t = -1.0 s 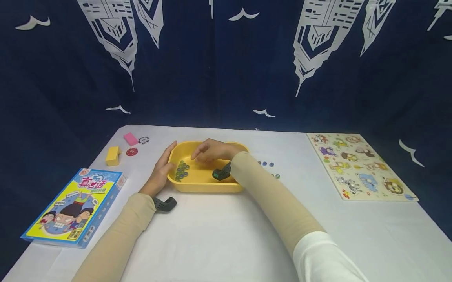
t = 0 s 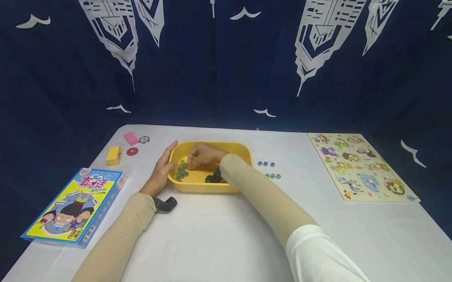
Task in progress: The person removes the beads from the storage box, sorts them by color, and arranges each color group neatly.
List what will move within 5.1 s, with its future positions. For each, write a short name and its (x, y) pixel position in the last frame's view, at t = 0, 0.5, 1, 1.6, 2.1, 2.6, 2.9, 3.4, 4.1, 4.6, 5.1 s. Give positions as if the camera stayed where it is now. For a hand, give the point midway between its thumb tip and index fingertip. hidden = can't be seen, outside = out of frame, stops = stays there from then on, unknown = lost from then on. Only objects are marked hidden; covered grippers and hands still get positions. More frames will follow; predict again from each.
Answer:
blue glass bead: (189, 166) (191, 158) (232, 140) (278, 149) (279, 163) stops
right hand: (194, 167) (197, 159) (238, 143) (283, 151) (284, 164) (278, 165) (276, 164) (280, 164) (261, 145) (208, 155) (194, 169)

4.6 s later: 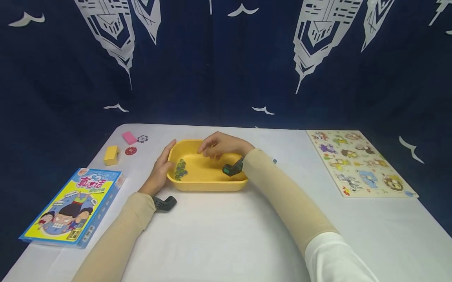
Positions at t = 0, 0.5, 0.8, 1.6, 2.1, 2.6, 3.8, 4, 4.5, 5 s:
blue glass bead: hidden (185, 172) (185, 172) (201, 153) (252, 137) (280, 149) (280, 161) stops
right hand: (207, 154) (193, 167) (193, 171) (206, 154) (257, 139) (285, 152) (283, 147) (267, 143) (218, 148) (195, 159)

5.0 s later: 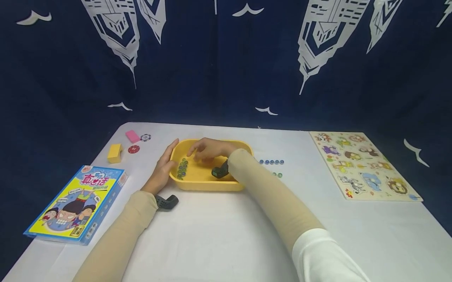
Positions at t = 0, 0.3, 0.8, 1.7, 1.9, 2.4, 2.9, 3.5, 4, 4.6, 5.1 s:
blue glass bead: hidden hidden (188, 161) (255, 135) (273, 138) (290, 155) (288, 161) stops
right hand: (197, 159) (194, 162) (196, 165) (259, 138) (277, 141) (296, 157) (293, 163) (284, 143) (239, 158) (203, 180) (202, 185)

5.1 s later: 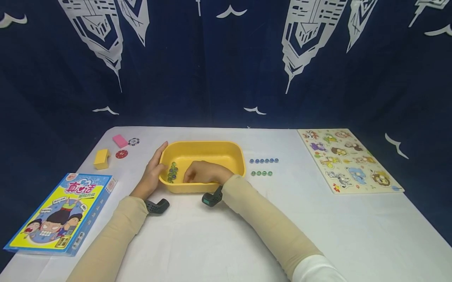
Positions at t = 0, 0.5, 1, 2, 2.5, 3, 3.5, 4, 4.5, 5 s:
blue glass bead: hidden hidden hidden (259, 143) (282, 153) (282, 159) stops
right hand: (192, 187) (187, 186) (185, 185) (264, 145) (287, 155) (287, 160) (284, 150) (242, 154) (217, 178) (212, 186)

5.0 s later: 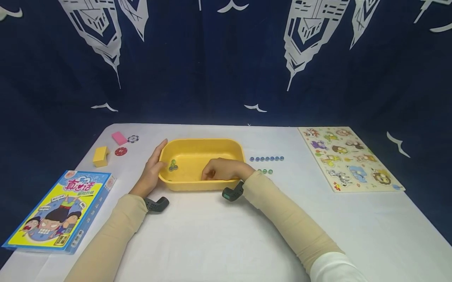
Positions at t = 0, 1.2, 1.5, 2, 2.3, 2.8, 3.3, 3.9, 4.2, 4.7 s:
blue glass bead: hidden (271, 144) (283, 148) (287, 156) stops
right hand: (212, 185) (274, 146) (287, 149) (293, 157) (293, 159) (289, 150) (246, 152) (197, 179) (193, 182) (192, 182)

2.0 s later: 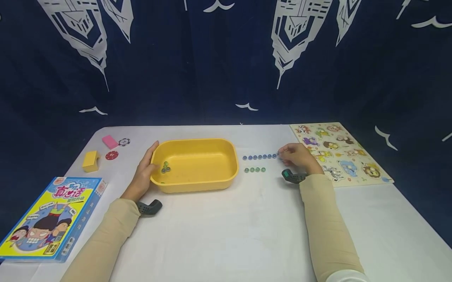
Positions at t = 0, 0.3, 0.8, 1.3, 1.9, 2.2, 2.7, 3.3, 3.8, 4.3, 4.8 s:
green glass bead: hidden hidden hidden hidden hidden hidden hidden (200, 165) (253, 160) (268, 165) (268, 168)
right hand: (285, 155) (285, 156) (280, 148) (237, 151) (189, 180) (185, 183) (184, 183) (208, 166) (260, 161) (274, 166) (274, 170)

